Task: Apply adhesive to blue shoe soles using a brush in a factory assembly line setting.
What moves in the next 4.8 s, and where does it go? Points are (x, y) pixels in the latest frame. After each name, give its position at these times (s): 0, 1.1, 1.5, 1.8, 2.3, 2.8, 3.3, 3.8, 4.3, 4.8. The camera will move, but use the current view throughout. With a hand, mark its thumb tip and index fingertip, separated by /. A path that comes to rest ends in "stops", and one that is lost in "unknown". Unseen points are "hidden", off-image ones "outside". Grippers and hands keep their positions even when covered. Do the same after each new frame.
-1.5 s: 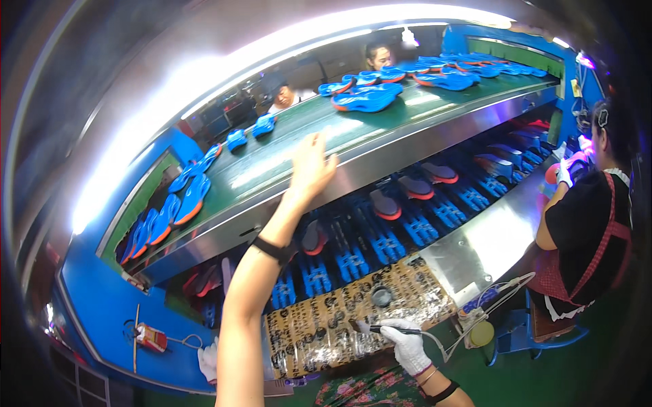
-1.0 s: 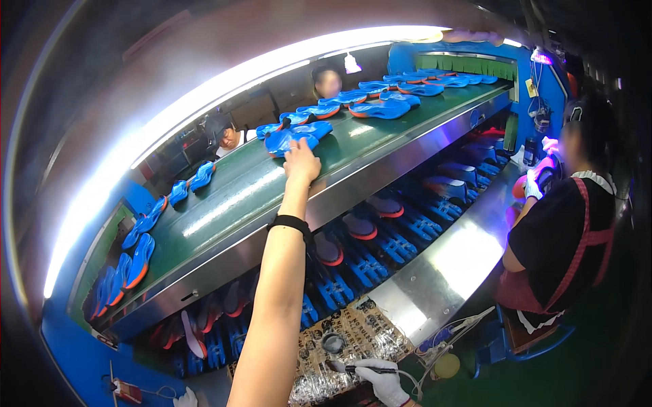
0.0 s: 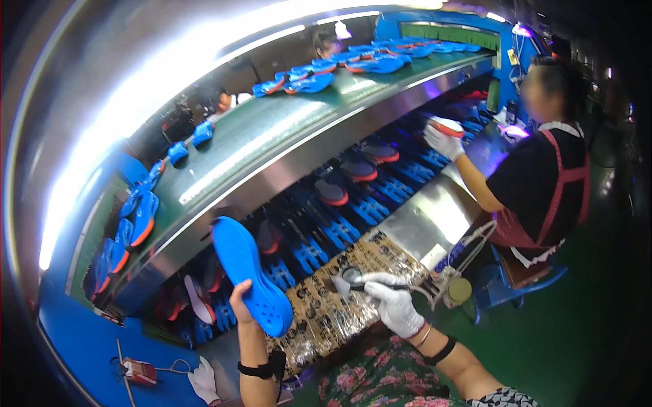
blue shoe sole with orange trim: (252, 276) (328, 338) (318, 334) (315, 339) (306, 328) (293, 328) (308, 321) (312, 326) (304, 321) (308, 319)
black-handled glue brush with feed tube: (369, 288) (336, 326) (330, 320) (332, 335) (328, 359) (334, 351) (335, 339) (343, 337) (351, 354) (355, 357)
left hand: (249, 285)/(255, 270) (294, 338)/(322, 315) (282, 333)/(312, 309) (277, 338)/(313, 316) (269, 334)/(323, 322) (260, 336)/(309, 323) (269, 328)/(316, 304) (278, 329)/(323, 312) (268, 328)/(313, 305) (266, 320)/(313, 299)
right hand: (369, 287)/(363, 279) (333, 334)/(327, 323) (333, 330)/(326, 320) (332, 347)/(327, 341) (327, 367)/(320, 360) (335, 360)/(327, 355) (335, 345)/(330, 337) (343, 343)/(339, 334) (350, 361)/(347, 353) (352, 363)/(346, 357)

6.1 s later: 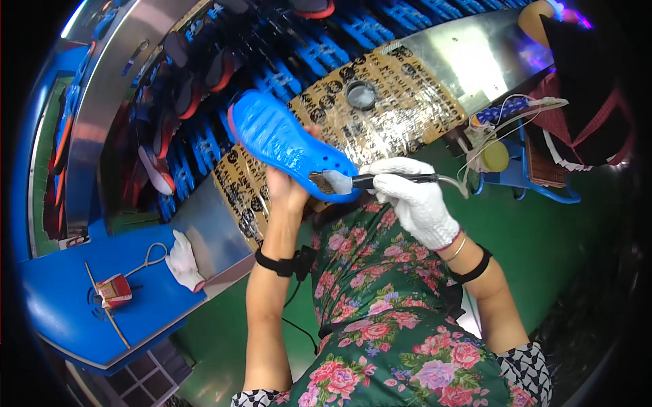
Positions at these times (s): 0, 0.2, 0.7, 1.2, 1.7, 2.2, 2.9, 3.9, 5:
blue shoe sole with orange trim: (289, 147) (293, 171) (319, 190) (328, 184) (314, 180) (287, 165) (273, 160) (315, 158) (337, 171)
black-handled glue brush with feed tube: (373, 181) (373, 174) (358, 175) (331, 192) (352, 203) (337, 208) (347, 246) (352, 247) (376, 118)
left hand: (270, 139)/(311, 128) (248, 183)/(269, 156) (290, 222)/(346, 180) (308, 212)/(341, 182) (297, 202)/(338, 167) (262, 187)/(313, 142) (245, 184)/(309, 139) (254, 181)/(334, 150) (301, 181)/(350, 164)
right hand: (379, 181)/(370, 170) (377, 174)/(370, 161) (359, 185)/(355, 165) (336, 206)/(315, 193) (351, 215)/(346, 200) (338, 222)/(328, 211) (345, 255)/(334, 250) (358, 259)/(341, 256) (373, 123)/(364, 110)

